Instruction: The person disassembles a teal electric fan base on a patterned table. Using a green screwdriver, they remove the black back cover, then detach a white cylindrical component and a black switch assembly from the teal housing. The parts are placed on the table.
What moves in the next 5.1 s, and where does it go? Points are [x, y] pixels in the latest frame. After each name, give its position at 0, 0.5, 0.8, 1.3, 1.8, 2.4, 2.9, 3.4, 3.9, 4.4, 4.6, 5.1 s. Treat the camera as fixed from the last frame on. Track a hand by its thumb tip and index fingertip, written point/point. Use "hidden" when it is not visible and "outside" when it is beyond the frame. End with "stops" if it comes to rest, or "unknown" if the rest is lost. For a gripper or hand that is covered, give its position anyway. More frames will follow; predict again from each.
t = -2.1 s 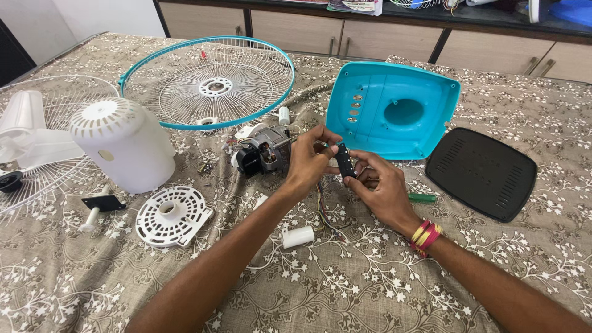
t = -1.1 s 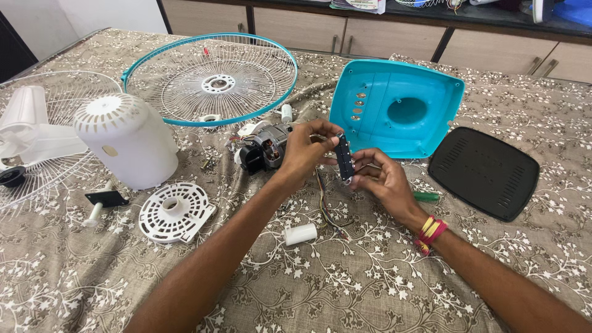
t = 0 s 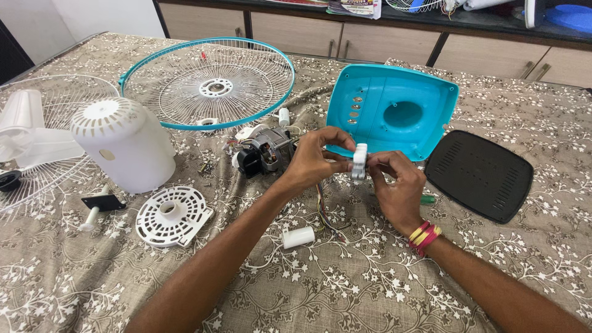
black switch assembly with white buttons: [359, 164] [359, 167] [365, 145] [360, 111] [364, 110] [361, 114] [362, 112] [361, 111] [360, 112] [357, 112] stops
left hand: [354, 168]/[353, 149] [352, 171]/[352, 152] [352, 146]/[349, 143] [348, 119]/[325, 93] [352, 137]/[336, 101] [355, 142]/[344, 104] [359, 137]/[346, 104] [361, 124]/[345, 103] [359, 124]/[346, 105] [359, 122]/[345, 106] stops
right hand: [370, 166]/[371, 162] [367, 171]/[370, 162] [368, 158]/[375, 156] [362, 120]/[370, 114] [366, 122]/[373, 116] [364, 123]/[368, 119] [366, 123]/[370, 119] [364, 123]/[367, 118] [364, 122]/[368, 117] [364, 122]/[366, 118] [363, 122]/[367, 116] [361, 124]/[362, 121]

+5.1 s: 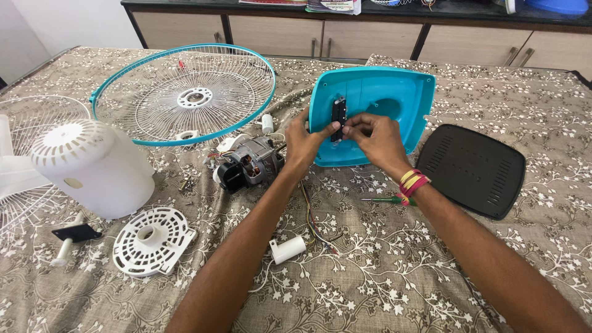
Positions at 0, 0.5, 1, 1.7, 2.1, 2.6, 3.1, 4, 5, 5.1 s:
left hand: [339, 127]/[323, 112] [339, 128]/[325, 116] [342, 129]/[325, 115] [341, 129]/[324, 113] [339, 128]/[322, 111] [338, 129]/[319, 111] [333, 129]/[310, 99] [334, 129]/[306, 95] [333, 130]/[305, 106] [334, 130]/[306, 106]
right hand: [345, 129]/[347, 126] [333, 151]/[345, 129] [336, 148]/[347, 130] [336, 150]/[345, 131] [332, 152]/[343, 131] [363, 159]/[357, 142] [369, 186]/[368, 179] [351, 170]/[345, 171] [355, 136]/[354, 133] [356, 164]/[354, 160]

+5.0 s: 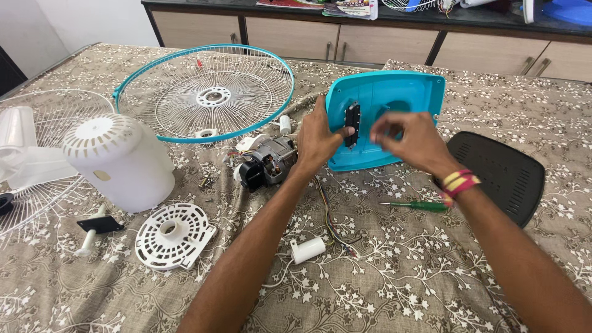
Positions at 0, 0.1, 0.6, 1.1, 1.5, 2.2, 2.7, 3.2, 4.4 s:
small metal screw: hidden hidden hidden [365, 99] [355, 107] hidden hidden hidden hidden
right hand: [376, 139]/[374, 137] [376, 167]/[374, 163] [364, 183]/[361, 182] [367, 102]/[375, 95] [360, 105]/[368, 96] [353, 103]/[359, 102] [356, 105]/[362, 106] [353, 100]/[364, 103] [355, 112]/[363, 100]

